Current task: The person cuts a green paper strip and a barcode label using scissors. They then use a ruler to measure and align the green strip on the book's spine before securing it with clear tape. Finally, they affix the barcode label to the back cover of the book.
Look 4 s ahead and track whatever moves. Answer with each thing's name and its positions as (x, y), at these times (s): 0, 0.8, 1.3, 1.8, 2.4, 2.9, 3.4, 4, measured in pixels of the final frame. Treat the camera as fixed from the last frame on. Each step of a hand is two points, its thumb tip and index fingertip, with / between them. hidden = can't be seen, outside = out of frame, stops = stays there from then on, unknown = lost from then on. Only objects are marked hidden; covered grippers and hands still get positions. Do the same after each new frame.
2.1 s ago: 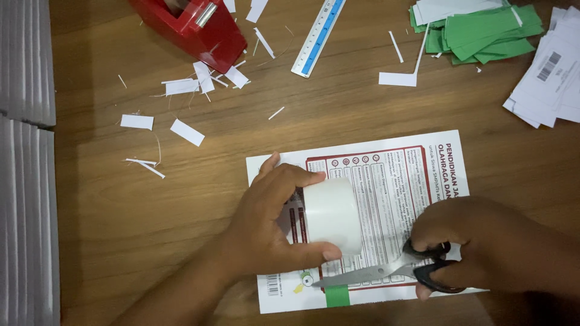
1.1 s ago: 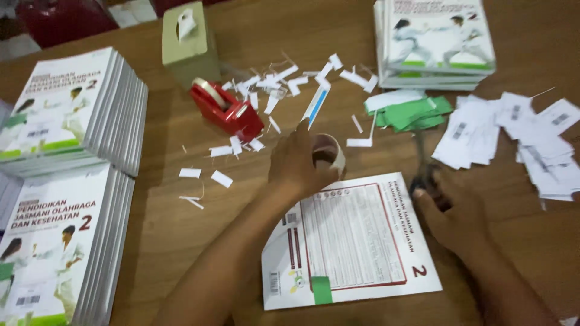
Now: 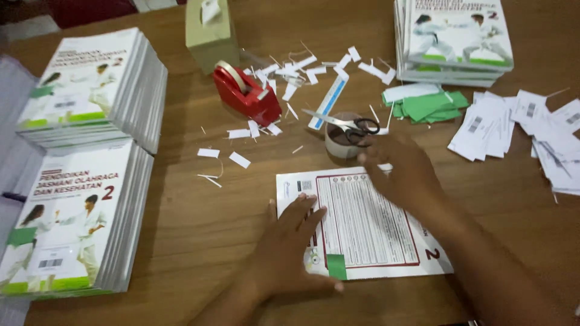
white textbook with green spine strip: (361, 223) (361, 223) (361, 223) (361, 223) (361, 223) (361, 223) (345, 221) (382, 217)
left hand: (336, 291)/(325, 210) (321, 231)/(322, 212) (308, 228)/(317, 211) (307, 232)/(315, 213) (310, 234)/(318, 215) (313, 236)/(320, 217) (351, 287)/(343, 248) (268, 258)/(295, 252)
right hand: (365, 164)/(370, 146) (342, 263)/(350, 253) (329, 273)/(342, 236) (328, 241)/(334, 239) (333, 242)/(334, 237) (338, 251)/(339, 240) (395, 239)/(396, 237) (396, 278)/(397, 254)

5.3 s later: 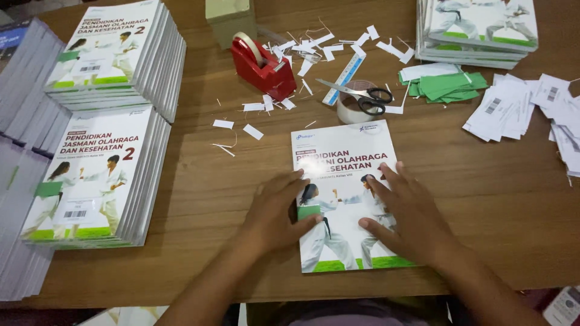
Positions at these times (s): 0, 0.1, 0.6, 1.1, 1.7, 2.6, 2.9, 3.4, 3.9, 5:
black-handled scissors: (357, 94) (357, 94) (357, 94) (357, 94) (357, 94) (357, 94) (357, 94) (357, 94) hidden (427, 8)
white textbook with green spine strip: (351, 195) (349, 195) (347, 193) (347, 193) (343, 199) (338, 151) stops
white barcode label: (492, 108) (492, 108) (492, 108) (492, 108) (492, 108) (495, 98) (503, 91) (502, 87) (389, 61) (334, 53)
left hand: (316, 218)/(308, 181) (319, 216)/(308, 181) (305, 208)/(305, 184) (298, 218)/(302, 186) (318, 201)/(317, 172) (489, 116)/(476, 105) (491, 105)/(478, 107) (498, 88)/(491, 93) (393, 53)/(387, 58) (332, 47)/(325, 21)
right hand: (361, 222)/(370, 177) (360, 224)/(364, 181) (360, 223)/(363, 180) (358, 222)/(361, 179) (415, 165)/(415, 162) (517, 93)/(519, 93) (522, 92)/(541, 83) (505, 102)/(527, 76) (462, 116)/(465, 105) (416, 31)/(388, 36)

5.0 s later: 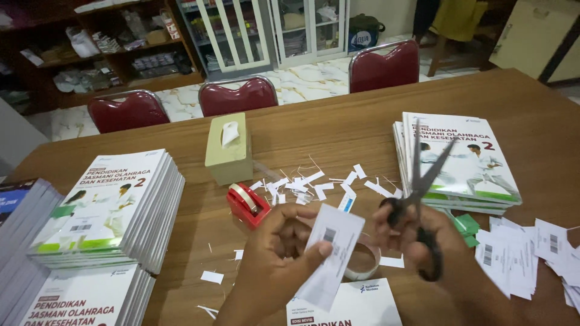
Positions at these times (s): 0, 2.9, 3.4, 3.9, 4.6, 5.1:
black-handled scissors: (414, 201) (349, 263) (347, 266) (340, 264) (334, 269) (334, 270)
white barcode label: (328, 254) (295, 268) (289, 268) (280, 264) (275, 264) (275, 262)
left hand: (326, 250)/(317, 216) (334, 260)/(330, 245) (331, 261)/(329, 252) (323, 267)/(321, 261) (323, 265)/(323, 276) (320, 263)/(324, 265)
right hand: (409, 240)/(380, 220) (342, 288)/(328, 256) (345, 315)/(326, 253) (336, 286)/(321, 281) (323, 311)/(314, 295) (330, 315)/(333, 307)

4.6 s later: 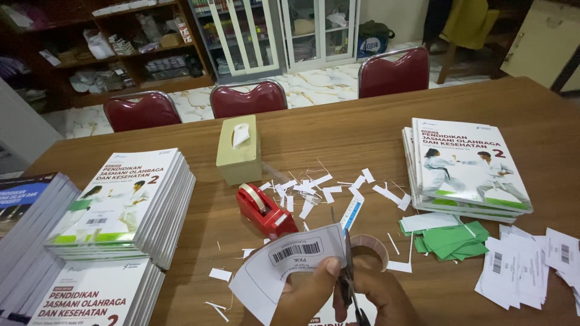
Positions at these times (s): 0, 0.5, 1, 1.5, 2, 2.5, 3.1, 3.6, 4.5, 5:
white barcode label: (288, 265) (288, 263) (286, 263) (287, 257) (258, 245) (275, 236) (283, 237) (285, 235) (279, 220) (286, 215)
left hand: (335, 267)/(335, 279) (333, 266)/(336, 268) (328, 270)/(331, 267) (327, 255)/(322, 247) (298, 240)/(295, 231) (318, 249)/(311, 243) (325, 256)/(323, 253) (327, 255)/(322, 255) (317, 252)/(315, 258) (315, 250)/(314, 246)
right hand: (335, 314)/(326, 298) (340, 318)/(344, 311) (336, 318)/(344, 313) (329, 319)/(348, 315) (324, 316)/(342, 317) (340, 316)/(328, 288) (338, 312)/(333, 299) (337, 314)/(337, 307) (339, 316)/(338, 310) (339, 318)/(342, 315)

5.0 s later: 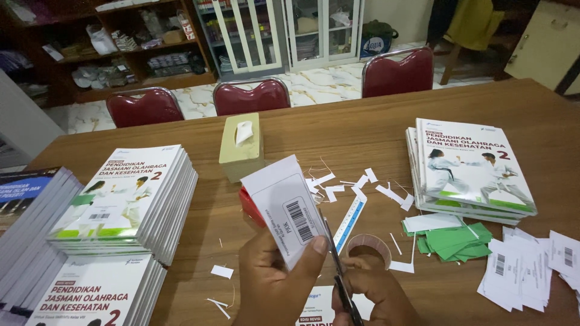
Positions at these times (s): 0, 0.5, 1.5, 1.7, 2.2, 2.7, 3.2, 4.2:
white barcode label: (289, 212) (291, 212) (290, 212) (287, 214) (288, 224) (293, 227) stops
left hand: (318, 248)/(317, 244) (319, 249)/(320, 249) (319, 251)/(317, 249) (314, 251)/(313, 242) (311, 241)/(310, 243) (314, 244)/(312, 240) (315, 244)/(313, 241) (307, 238)/(307, 242)

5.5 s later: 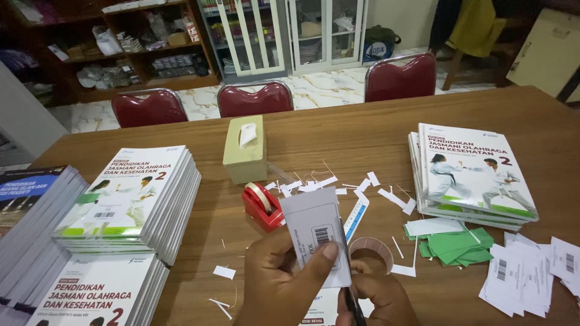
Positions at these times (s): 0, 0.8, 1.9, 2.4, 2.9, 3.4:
white barcode label: (316, 237) (324, 264) (324, 266) (317, 270) (322, 276) (314, 275)
right hand: (339, 314)/(345, 314) (343, 320)/(335, 300) (337, 325)/(344, 309) (338, 320)/(351, 314) (344, 314)/(341, 302) (342, 316)/(353, 313)

